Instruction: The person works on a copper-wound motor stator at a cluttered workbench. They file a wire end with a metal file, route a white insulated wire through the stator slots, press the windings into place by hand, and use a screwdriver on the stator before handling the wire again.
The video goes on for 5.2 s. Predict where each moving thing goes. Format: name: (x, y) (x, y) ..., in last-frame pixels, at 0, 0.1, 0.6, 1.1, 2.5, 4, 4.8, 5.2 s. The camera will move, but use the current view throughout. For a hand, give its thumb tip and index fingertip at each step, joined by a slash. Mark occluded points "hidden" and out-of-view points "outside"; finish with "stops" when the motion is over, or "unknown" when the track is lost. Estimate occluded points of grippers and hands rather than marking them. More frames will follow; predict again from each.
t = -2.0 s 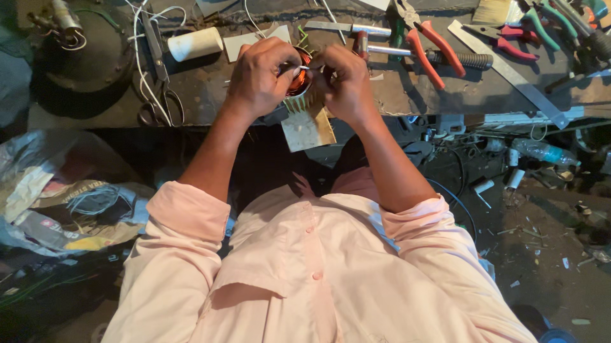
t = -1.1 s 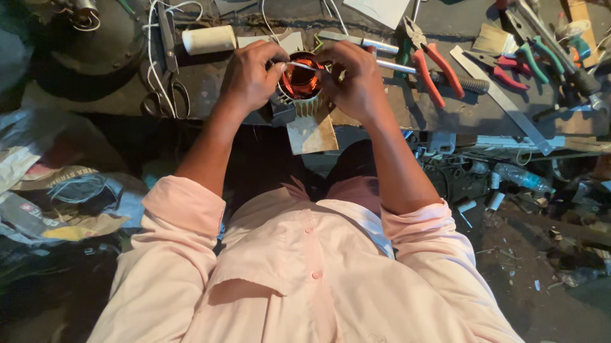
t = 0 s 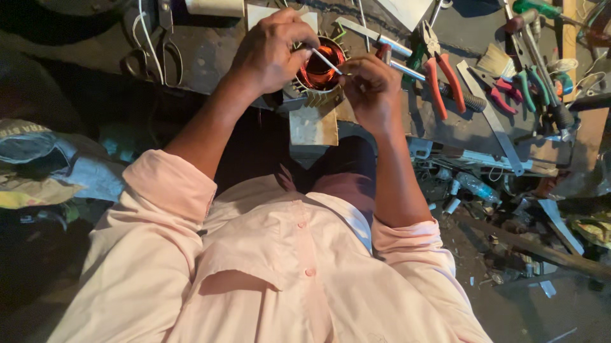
short white insulated wire: (326, 61) (321, 65) (302, 67) (286, 70) (282, 94) (272, 101) (271, 83) (271, 75)
left hand: (309, 52)/(311, 43) (305, 54)/(305, 44) (286, 68)/(282, 61) (271, 85)/(272, 80) (283, 122)/(291, 107) (284, 128)/(273, 121) (268, 96)/(256, 96) (252, 85)/(248, 70)
right hand: (343, 78)/(342, 70) (339, 83)/(336, 74) (319, 87)/(318, 79) (305, 90)/(306, 83) (312, 126)/(303, 99) (312, 138)/(315, 137) (295, 127)/(295, 118) (297, 117)/(300, 93)

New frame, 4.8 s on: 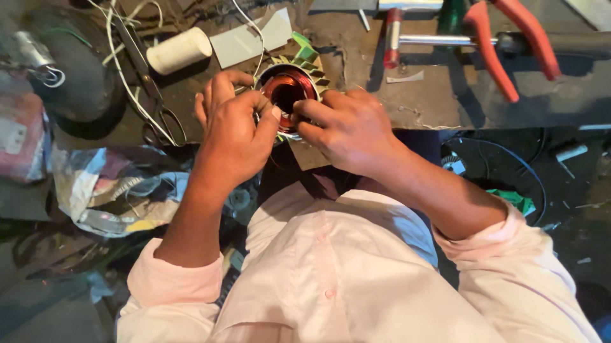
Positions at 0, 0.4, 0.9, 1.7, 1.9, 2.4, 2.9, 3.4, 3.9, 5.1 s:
short white insulated wire: (273, 103) (274, 91) (297, 69) (310, 73) (310, 73) (313, 79) (305, 72) (301, 70) (305, 69) (333, 83)
left hand: (278, 113)/(268, 114) (258, 110)/(249, 95) (286, 67)/(277, 41) (304, 22)/(301, 18) (264, 31)/(265, 25) (308, 56)/(301, 63) (305, 46)/(296, 46) (301, 46)/(297, 34) (308, 41)/(307, 33) (316, 61)/(306, 54)
right hand: (314, 139)/(312, 130) (314, 127)/(310, 100) (307, 61)/(300, 43) (334, 11)/outside outside (347, 83)/(337, 78) (332, 86)/(324, 81) (334, 95)/(315, 88) (337, 94)/(317, 88) (330, 31)/(318, 23)

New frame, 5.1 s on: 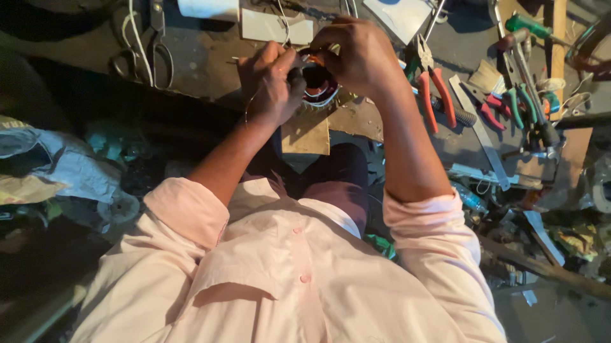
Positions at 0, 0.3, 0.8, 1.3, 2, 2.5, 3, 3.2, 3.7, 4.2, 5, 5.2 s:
short white insulated wire: (313, 94) (314, 94) (311, 93) hidden hidden hidden hidden hidden hidden hidden (298, 75) (298, 75)
left hand: (300, 75)/(295, 66) (300, 72)/(291, 69) (297, 72)/(291, 66) (299, 76)/(293, 63) (302, 89)/(298, 78) (298, 77)/(297, 69) (299, 71)/(302, 47) (318, 66)/(315, 46) (322, 65)/(321, 40) (314, 67)/(312, 40) (267, 157)/(267, 139) (279, 132)/(280, 115)
right hand: (322, 56)/(316, 47) (315, 57)/(312, 52) (307, 62)/(315, 51) (311, 67)/(313, 67) (321, 81)/(320, 71) (316, 69)/(318, 68) unknown

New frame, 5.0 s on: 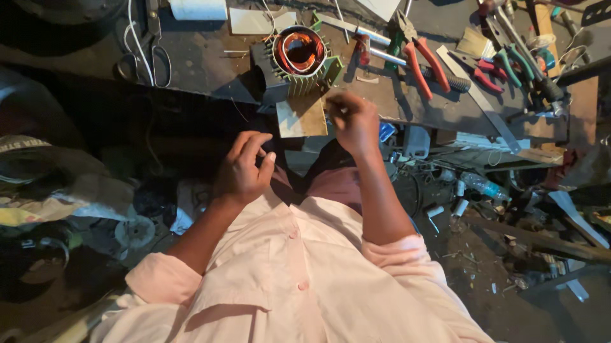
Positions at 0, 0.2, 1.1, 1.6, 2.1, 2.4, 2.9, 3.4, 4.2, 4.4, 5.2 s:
left hand: (270, 155)/(269, 136) (279, 127)/(277, 109) (310, 122)/(304, 104) (314, 113)/(305, 110) (285, 102)/(274, 101) (293, 110)/(276, 118) (283, 102)/(272, 93) (271, 108)/(251, 71) (268, 38)/(266, 34) (272, 20)/(269, 14) unknown
right hand: (331, 105)/(329, 100) (352, 118)/(347, 112) (375, 176)/(377, 168) (330, 94)/(336, 77) (319, 95)/(331, 88) (314, 94)/(329, 89) (310, 94)/(323, 90) (312, 94)/(328, 96) (337, 183)/(340, 166) (338, 202)/(342, 187) (319, 113)/(326, 95)

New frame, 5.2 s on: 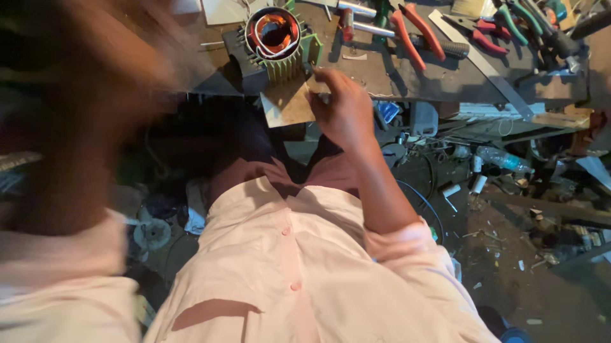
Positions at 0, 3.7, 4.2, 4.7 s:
right hand: (312, 100)/(317, 79) (368, 182)/(374, 173) (366, 188)/(372, 180) (370, 184)/(369, 168)

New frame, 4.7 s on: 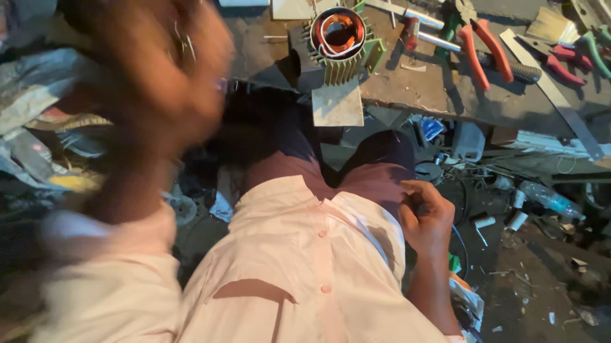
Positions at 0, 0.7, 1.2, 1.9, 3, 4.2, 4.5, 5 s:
long white insulated wire: (277, 37) (290, 37) (189, 39) (397, 139) (479, 107) (417, 57) (406, 69) (424, 62)
left hand: (243, 67)/(234, 49) (279, 34)/(276, 28) (136, 74)/(136, 74) (348, 195)/(348, 184) (383, 235)/(401, 220) (367, 76)/(366, 61) (358, 79)/(352, 78) (358, 80)/(355, 78)
right hand: (402, 199)/(404, 182) (404, 201)/(411, 181) (378, 198)/(382, 182) (427, 220)/(416, 213) (437, 107)/(442, 100) (390, 65)/(393, 64) (373, 80)/(375, 76) (368, 97)/(379, 73)

